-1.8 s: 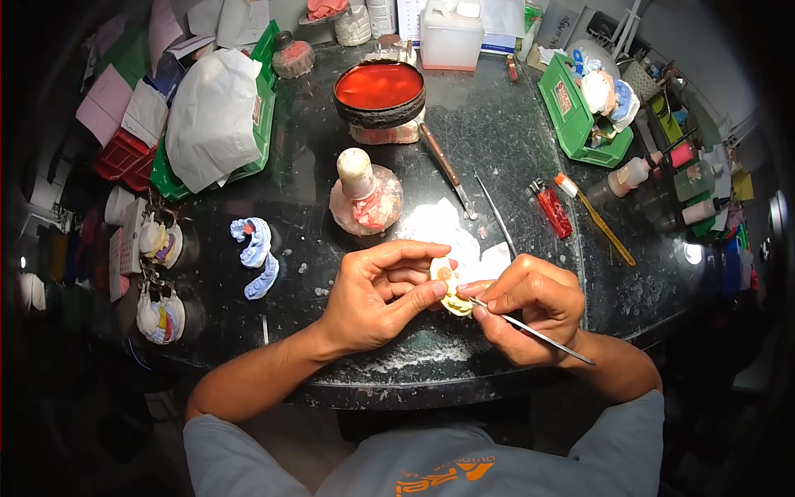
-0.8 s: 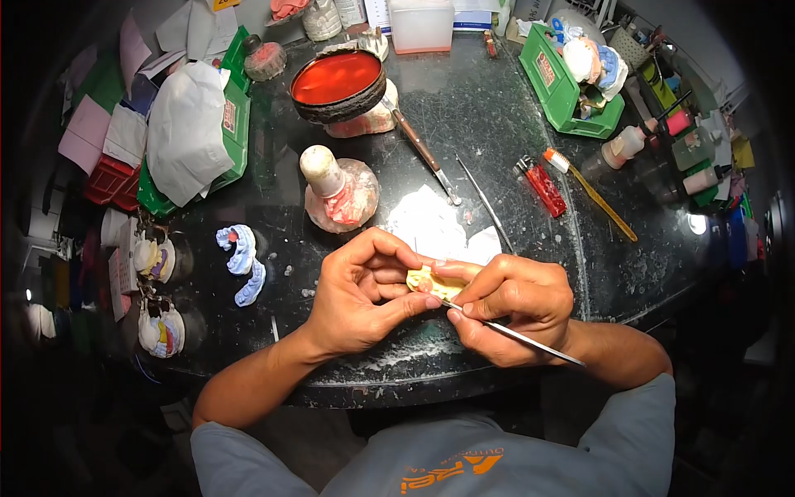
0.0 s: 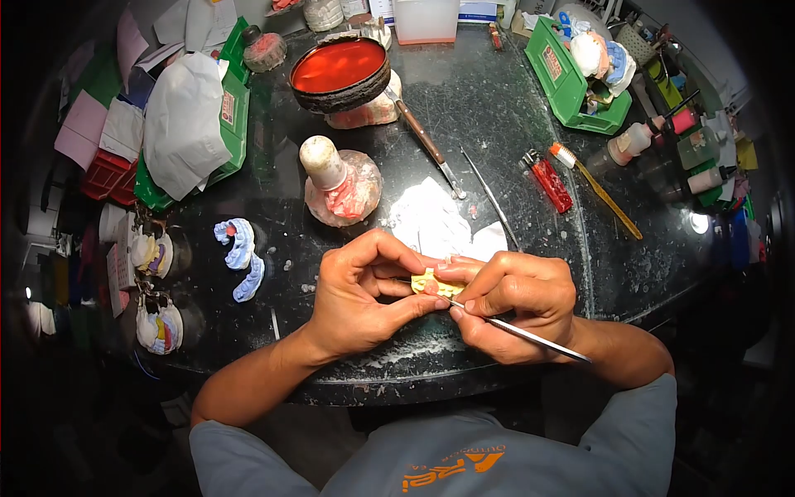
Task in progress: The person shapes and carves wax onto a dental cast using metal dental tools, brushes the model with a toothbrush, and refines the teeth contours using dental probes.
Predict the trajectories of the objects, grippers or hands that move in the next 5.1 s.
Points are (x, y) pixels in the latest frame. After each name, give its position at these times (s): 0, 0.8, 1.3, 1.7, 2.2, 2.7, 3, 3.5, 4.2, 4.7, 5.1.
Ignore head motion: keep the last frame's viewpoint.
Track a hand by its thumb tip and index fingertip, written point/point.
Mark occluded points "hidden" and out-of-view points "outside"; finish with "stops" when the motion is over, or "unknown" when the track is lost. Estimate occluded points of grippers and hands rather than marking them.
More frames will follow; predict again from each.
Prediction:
left hand: (436, 297)/(420, 266) (438, 297)/(422, 268) (438, 297)/(422, 268) (439, 296)/(424, 267) (437, 299)/(415, 275) (437, 303)/(410, 285) stops

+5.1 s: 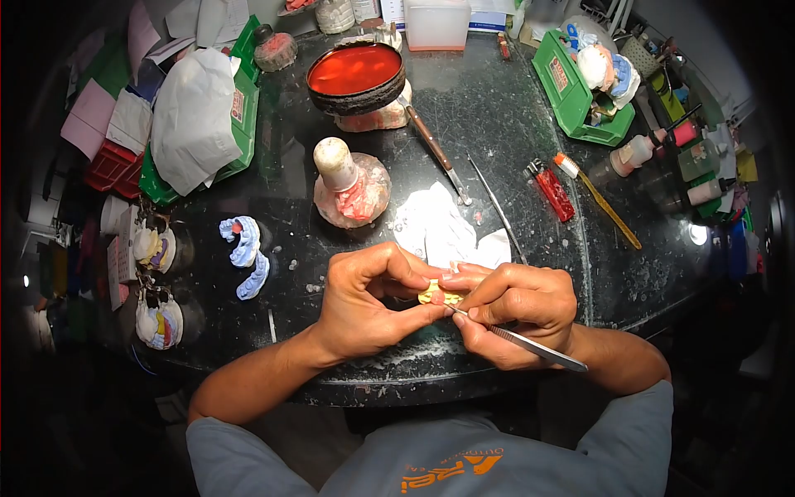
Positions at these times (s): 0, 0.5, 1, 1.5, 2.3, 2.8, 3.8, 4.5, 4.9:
yellow dental cast: (439, 296) (438, 295) (438, 293) (438, 294) (441, 285) (419, 282) (432, 286) stops
flat metal wax carver: (515, 339) (515, 341) (518, 337) (516, 339) (528, 325) (532, 321) (522, 321) stops
left hand: (441, 302)/(418, 289) (445, 306)/(422, 287) (444, 302)/(428, 279) (442, 301)/(429, 281) (434, 306)/(437, 249) (407, 292)/(437, 246) (425, 300)/(449, 250) stops
right hand: (459, 318)/(479, 327) (459, 317)/(479, 324) (459, 313)/(480, 317) (458, 316)/(476, 318) (475, 296)/(488, 303) (476, 298)/(494, 303) (467, 296)/(485, 299) stops

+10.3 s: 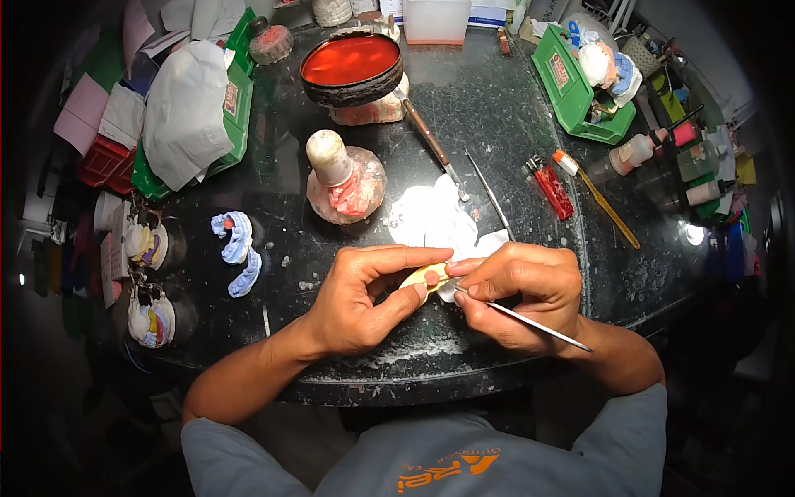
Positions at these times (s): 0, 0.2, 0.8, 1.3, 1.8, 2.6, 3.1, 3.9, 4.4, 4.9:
yellow dental cast: (425, 280) (425, 280) (426, 280) (426, 281) (427, 282) (430, 276) (427, 264) (423, 264) (427, 264) (430, 265)
flat metal wax carver: (519, 316) (520, 315) (524, 309) (524, 308) (522, 308) (512, 325) (546, 284) (546, 280) (527, 304) (522, 333)
left hand: (419, 291)/(448, 249) (419, 294)/(447, 252) (419, 293)/(447, 253) (421, 291)/(446, 251) (424, 296)/(447, 251) (428, 288)/(444, 241) (431, 278)/(442, 242) (424, 283)/(434, 227) (428, 292)/(436, 232) (431, 297)/(438, 233)
right hand: (461, 297)/(479, 299) (462, 296)/(479, 297) (463, 296)/(480, 297) (464, 295)/(481, 296) (464, 295)/(480, 298) (465, 292)/(478, 289) (505, 249)/(521, 259) (502, 242)/(508, 241) (476, 274)/(483, 269) (465, 314)/(477, 314)

